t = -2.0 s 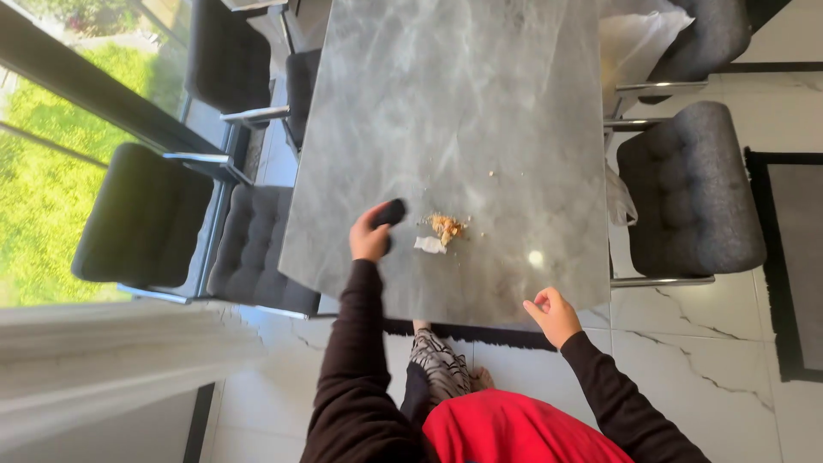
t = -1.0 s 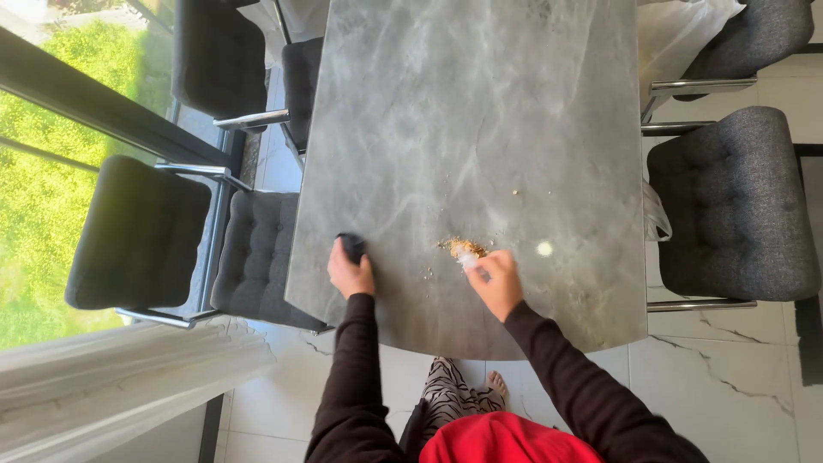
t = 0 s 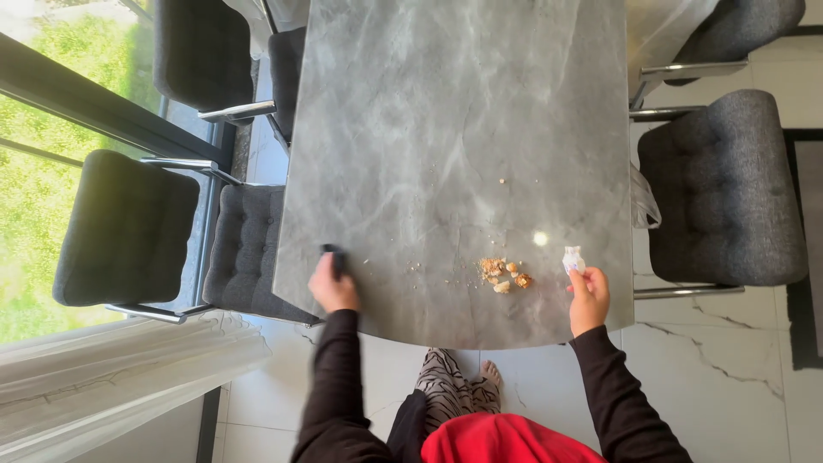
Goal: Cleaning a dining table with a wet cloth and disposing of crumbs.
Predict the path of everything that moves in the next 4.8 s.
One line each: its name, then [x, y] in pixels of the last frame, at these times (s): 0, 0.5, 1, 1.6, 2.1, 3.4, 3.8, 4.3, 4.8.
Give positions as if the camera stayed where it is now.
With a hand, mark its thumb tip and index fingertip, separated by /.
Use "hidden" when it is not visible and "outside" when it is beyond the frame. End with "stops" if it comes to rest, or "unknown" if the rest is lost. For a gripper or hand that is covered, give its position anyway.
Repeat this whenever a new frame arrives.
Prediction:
dark gray cleaning cloth: [336, 260] [441, 255] [399, 177] [511, 247] [446, 259] [432, 265] [486, 265] [492, 274] [505, 283]
crumpled white paper scrap: [574, 260] [559, 250] [586, 249] [593, 269] [577, 320] hidden [553, 307] [565, 327] [566, 334]
pile of food crumbs: [503, 274] [503, 274] [503, 274] [502, 277] [493, 291] [493, 291] [494, 294] [489, 293] hidden
left hand: [341, 267]/[338, 250] [433, 269]/[436, 248] [401, 183]/[397, 170] [496, 256]/[522, 244] [438, 274]/[452, 251] [432, 278]/[427, 254] [476, 268]/[484, 247] [492, 268]/[506, 269] [496, 289]/[498, 266]
right hand: [572, 270]/[575, 271] [562, 261]/[564, 262] [585, 260]/[586, 262] [591, 278]/[594, 279] [583, 308]/[589, 325] [495, 275]/[501, 277] [557, 272]/[557, 279] [568, 291]/[566, 298] [569, 298]/[567, 305]

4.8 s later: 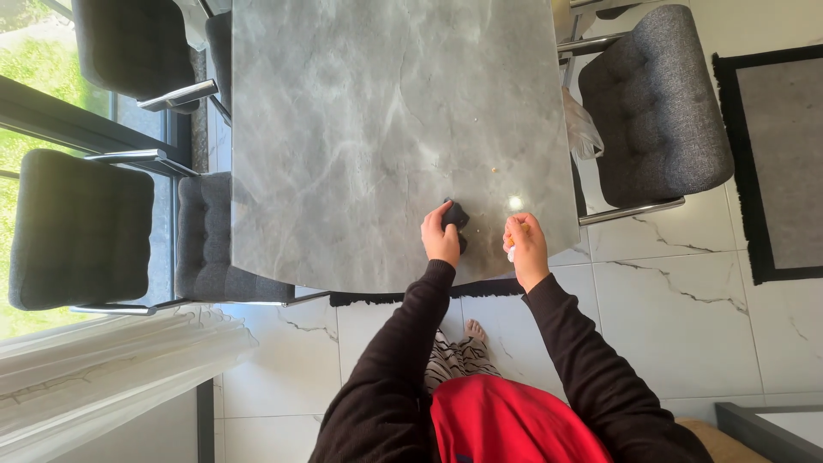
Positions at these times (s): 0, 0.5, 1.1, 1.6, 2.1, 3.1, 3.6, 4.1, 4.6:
dark gray cleaning cloth: [455, 220] [453, 222] [442, 238] [452, 222] [516, 169] [403, 251] [614, 135] outside outside
crumpled white paper scrap: [512, 253] [524, 258] [520, 257] [532, 262] [548, 263] [567, 236] [692, 210] outside outside
pile of food crumbs: hidden hidden hidden hidden hidden hidden [636, 141] outside outside
left hand: [448, 226]/[447, 204] [459, 237]/[458, 203] [471, 246]/[475, 237] [451, 230]/[447, 214] [515, 173]/[519, 164] [409, 255]/[403, 246] [612, 120]/[608, 103] outside outside
right hand: [512, 219]/[511, 227] [525, 224]/[523, 231] [520, 223]/[519, 230] [535, 228]/[534, 234] [553, 228]/[551, 234] [569, 197]/[566, 205] [705, 167]/[698, 176] outside outside

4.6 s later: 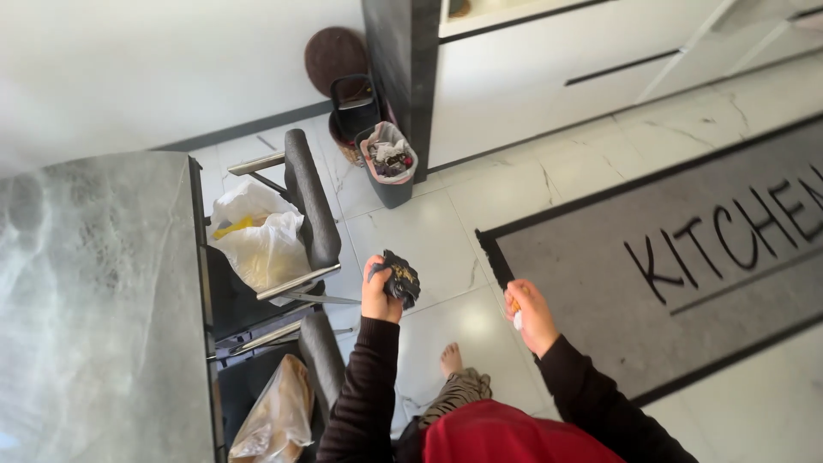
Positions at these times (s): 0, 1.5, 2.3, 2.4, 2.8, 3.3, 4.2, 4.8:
dark gray cleaning cloth: [399, 279] [381, 143] [386, 144] [386, 142] [386, 139] [386, 139] [375, 94] [490, 5]
pile of food crumbs: [403, 275] [383, 129] [378, 122] [378, 122] [378, 122] [378, 122] hidden hidden
left hand: [387, 272]/[381, 259] [385, 139]/[373, 134] [381, 132]/[377, 143] [381, 133]/[381, 145] [379, 136]/[372, 138] [378, 138]/[378, 142] [360, 90]/[363, 89] [480, 5]/outside
right hand: [511, 285]/[511, 292] [389, 128]/[388, 146] [389, 135]/[391, 144] [388, 133]/[389, 142] [390, 124]/[388, 133] [385, 111]/[380, 129] [389, 73]/[377, 89] outside

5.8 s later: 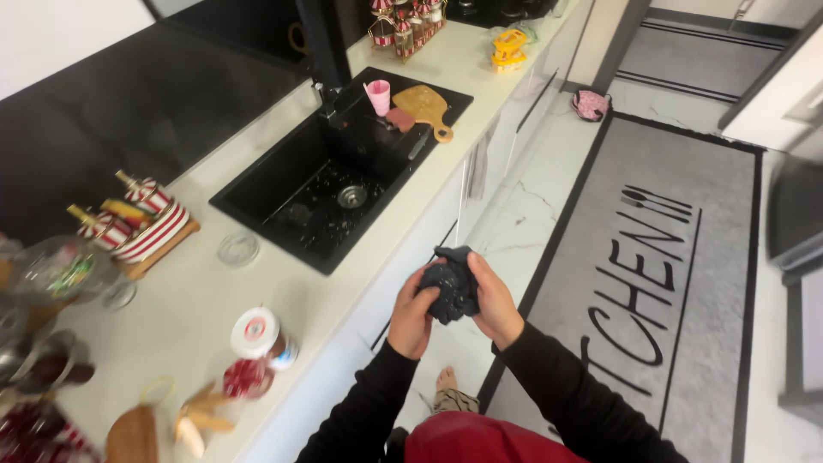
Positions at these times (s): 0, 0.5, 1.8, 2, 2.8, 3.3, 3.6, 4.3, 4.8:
dark gray cleaning cloth: [450, 286] [391, 147] [331, 122] [333, 129] [337, 128] [341, 131] [341, 126] [331, 131] [330, 133]
left hand: [435, 291]/[442, 263] [378, 149]/[378, 135] [316, 105]/[304, 109] [317, 111]/[304, 113] [323, 138]/[311, 142] [325, 118]/[314, 117] [328, 113]/[314, 107] [318, 117]/[298, 130] [306, 133]/[286, 132]
right hand: [473, 255]/[446, 256] [406, 126]/[388, 130] [332, 89]/[334, 94] [323, 112]/[320, 122] [321, 98]/[322, 103] [324, 102]/[317, 92] [330, 120]/[330, 131] [334, 114]/[334, 120] [324, 107]/[320, 105]

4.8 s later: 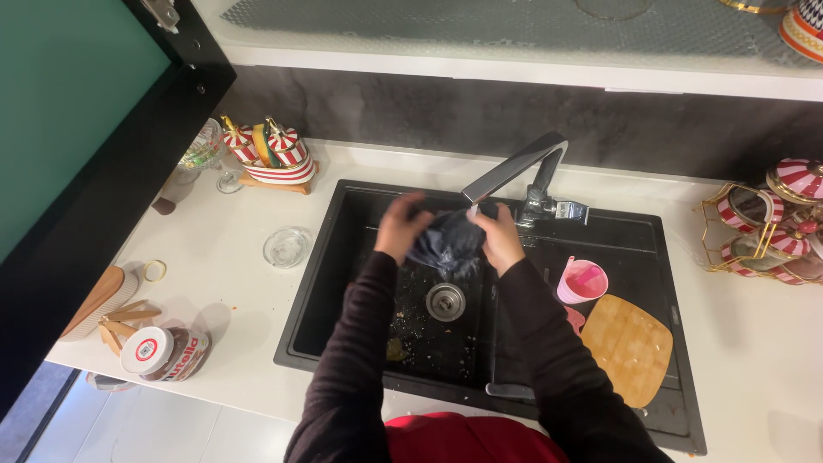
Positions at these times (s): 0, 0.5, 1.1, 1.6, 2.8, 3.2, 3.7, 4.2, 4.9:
dark gray cleaning cloth: [447, 240] [475, 230] [475, 240] [459, 244] [468, 256] [480, 241] [471, 233] [473, 248] [474, 237]
left hand: [426, 216]/[416, 194] [458, 213]/[457, 206] [494, 234]/[470, 227] [451, 216]/[437, 223] [460, 221]/[464, 206] [462, 232]/[463, 233] [467, 213]/[457, 210] [489, 239]/[468, 228] [479, 213]/[466, 207]
right hand: [473, 214]/[482, 203] [504, 210]/[502, 205] [496, 216]/[468, 226] [475, 227]/[477, 230] [475, 217]/[469, 218] [498, 208]/[496, 200] [504, 221]/[472, 222] [484, 230]/[468, 231] [569, 193]/[597, 195]

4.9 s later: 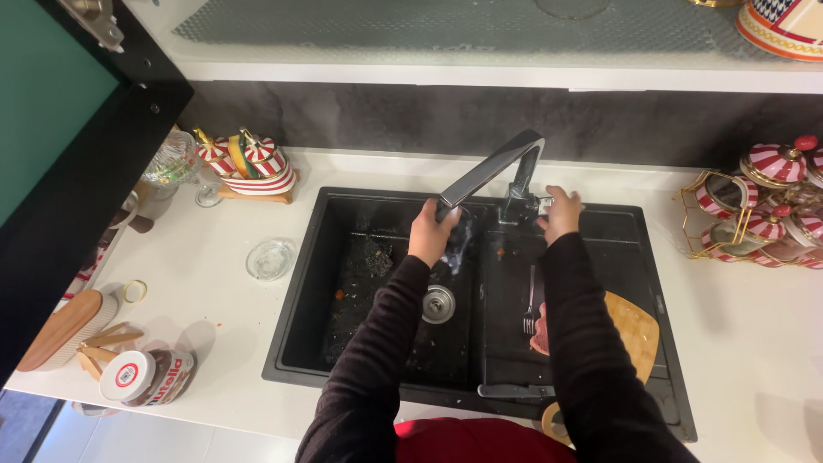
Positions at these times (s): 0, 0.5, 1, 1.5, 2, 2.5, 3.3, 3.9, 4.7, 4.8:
dark gray cleaning cloth: [455, 237] [444, 232] [446, 267] [445, 268] [443, 264] [441, 287] hidden hidden outside outside
left hand: [459, 213]/[446, 207] [448, 208]/[430, 199] [447, 237]/[436, 234] [445, 238]/[461, 244] [439, 240]/[455, 233] [455, 260]/[463, 265] [434, 266]/[438, 269] [424, 296]/[419, 291] outside/[176, 458] outside
right hand: [549, 187]/[576, 188] [495, 230]/[478, 245] [457, 246]/[434, 258] [444, 270]/[424, 281] [443, 268]/[434, 276] [433, 288]/[427, 293] [416, 295]/[415, 298] [405, 322]/[404, 316] outside outside

